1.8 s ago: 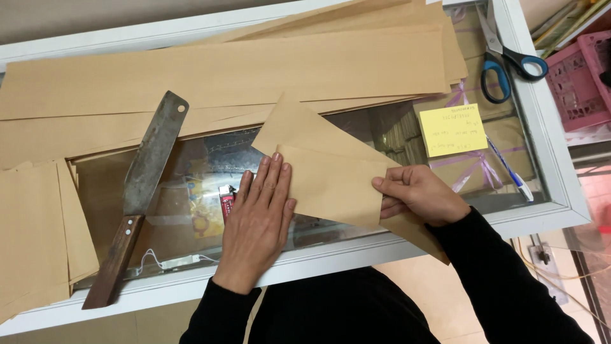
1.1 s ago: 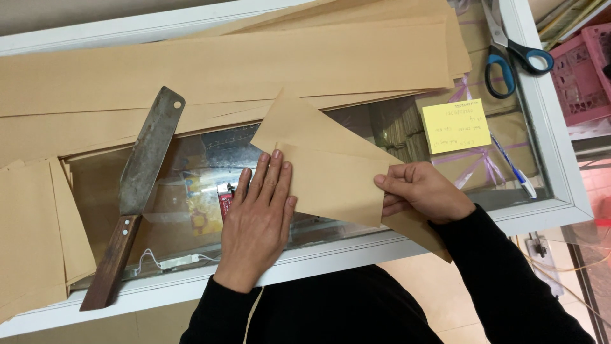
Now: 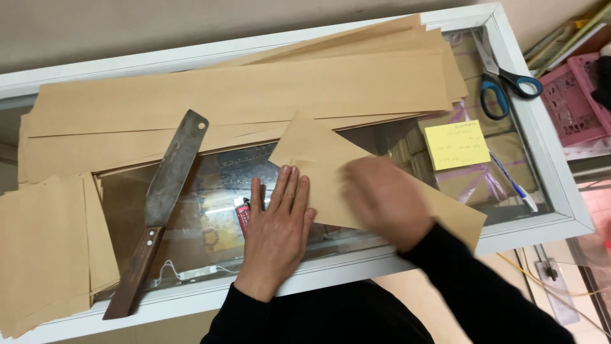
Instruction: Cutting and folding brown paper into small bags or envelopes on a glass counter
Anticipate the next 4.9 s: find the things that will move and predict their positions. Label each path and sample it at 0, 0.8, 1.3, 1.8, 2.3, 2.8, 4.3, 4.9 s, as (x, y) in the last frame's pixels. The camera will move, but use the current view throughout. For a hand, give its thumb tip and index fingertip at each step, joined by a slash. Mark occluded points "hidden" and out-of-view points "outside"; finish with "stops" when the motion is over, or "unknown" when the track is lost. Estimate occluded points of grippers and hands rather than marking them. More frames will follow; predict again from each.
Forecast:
red lighter: (243, 217) (251, 213) (276, 190) (290, 157) (286, 157) (280, 197) (246, 237) (248, 244)
folded brown paper piece: (329, 193) (323, 193) (325, 192) (329, 191) (327, 188) (328, 191) (330, 211) (341, 188)
left hand: (316, 210)/(308, 178) (256, 216)/(236, 184) (284, 194)/(285, 180) (290, 159)/(292, 148) (285, 163)/(287, 142) (281, 204)/(283, 180) (290, 219)/(292, 220) (176, 224)/(152, 205)
right hand: (345, 189)/(342, 171) (300, 219)/(296, 189) (296, 226)/(290, 194) (294, 228)/(291, 192) (294, 226)/(296, 186) (295, 228)/(298, 187) (349, 222)/(351, 145) (355, 198)/(351, 205)

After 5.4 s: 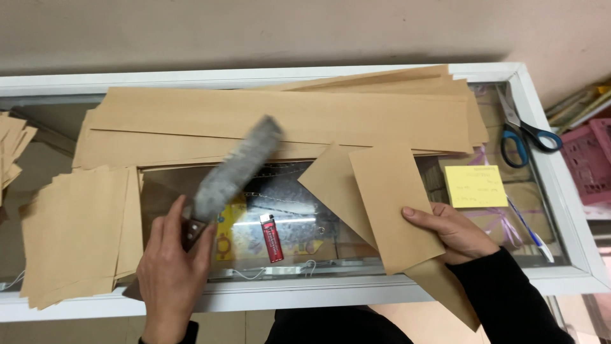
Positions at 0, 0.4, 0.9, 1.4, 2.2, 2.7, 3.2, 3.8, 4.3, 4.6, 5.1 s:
cleaver with wooden handle: (208, 205) (273, 218) (275, 215) (316, 212) (303, 217) (317, 217) (298, 215) (322, 209) (288, 215) (324, 215) (305, 212)
folded brown paper piece: (395, 208) (419, 208) (419, 212) (389, 220) (400, 224) (388, 225) (399, 226) (384, 228) (396, 233) (385, 237) (388, 242)
left hand: (213, 230)/(182, 197) (273, 240)/(259, 216) (276, 237)/(261, 211) (321, 229)/(305, 204) (309, 235)/(291, 210) (323, 234)/(306, 209) (302, 232)/(286, 208) (328, 224)/(312, 198) (290, 232)/(277, 205) (329, 232)/(313, 204) (306, 228)/(293, 203)
right hand: (407, 211)/(394, 220) (432, 214)/(415, 214) (433, 219)/(417, 220) (401, 230)/(394, 234) (415, 233)/(406, 238) (404, 234)/(397, 240) (416, 234)/(405, 238) (402, 236)/(389, 238) (413, 240)/(404, 246) (403, 246)/(391, 249) (408, 250)/(397, 251)

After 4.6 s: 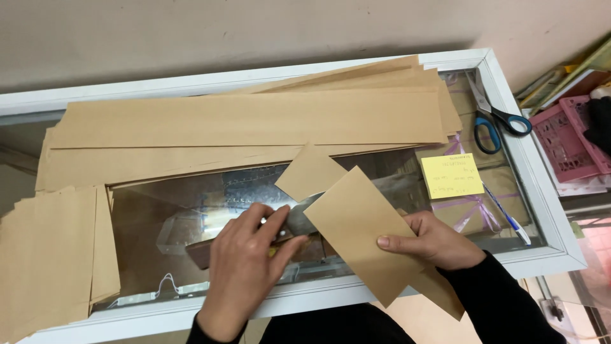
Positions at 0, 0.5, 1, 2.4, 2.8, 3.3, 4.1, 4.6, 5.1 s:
cleaver with wooden handle: (300, 220) (281, 218) (197, 200) (195, 217) stops
folded brown paper piece: (366, 234) (369, 239) (371, 242) (89, 236) (67, 242) stops
brown paper strip: (310, 174) (310, 174) (310, 174) (310, 174) (310, 174) (366, 218) (383, 216) (346, 193) (301, 192)
left hand: (304, 237)/(287, 210) (281, 235)/(266, 210) (205, 223)/(177, 199) (40, 283)/outside (81, 271)/(58, 256) (271, 239)/(267, 215) (282, 176)/(269, 145) (272, 179)/(284, 185) (222, 192)/(235, 193)
right hand: (381, 243)/(371, 247) (387, 247)/(377, 248) (387, 248)/(379, 250) (273, 212)/(261, 213) (298, 202)/(305, 180) (337, 218)/(364, 172) (369, 228)/(354, 202) (371, 226)/(357, 219) (393, 219)/(401, 235)

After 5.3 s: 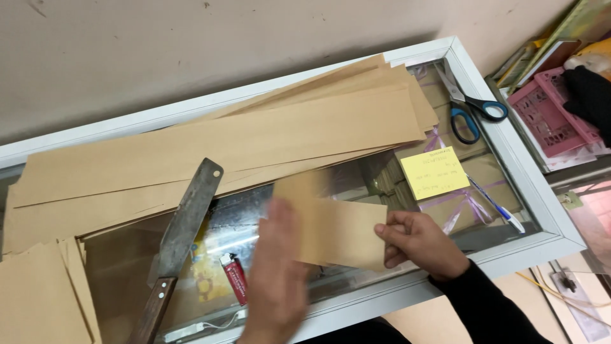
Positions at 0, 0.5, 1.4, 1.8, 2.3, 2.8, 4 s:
brown paper strip: (329, 227) (330, 231) (335, 230) (335, 231) (335, 231) (335, 231) (344, 238)
left hand: (294, 258)/(288, 210) (353, 265)/(346, 228) (301, 249)/(294, 214) (302, 248)/(295, 213) (303, 248)/(296, 214) (301, 248)/(296, 214) (319, 253)/(311, 216)
right hand: (375, 228)/(385, 238) (378, 217)/(371, 232) (376, 230)/(386, 238) (377, 230)/(390, 241) (377, 229)/(389, 240) (376, 229)/(390, 238) (320, 242)/(314, 227)

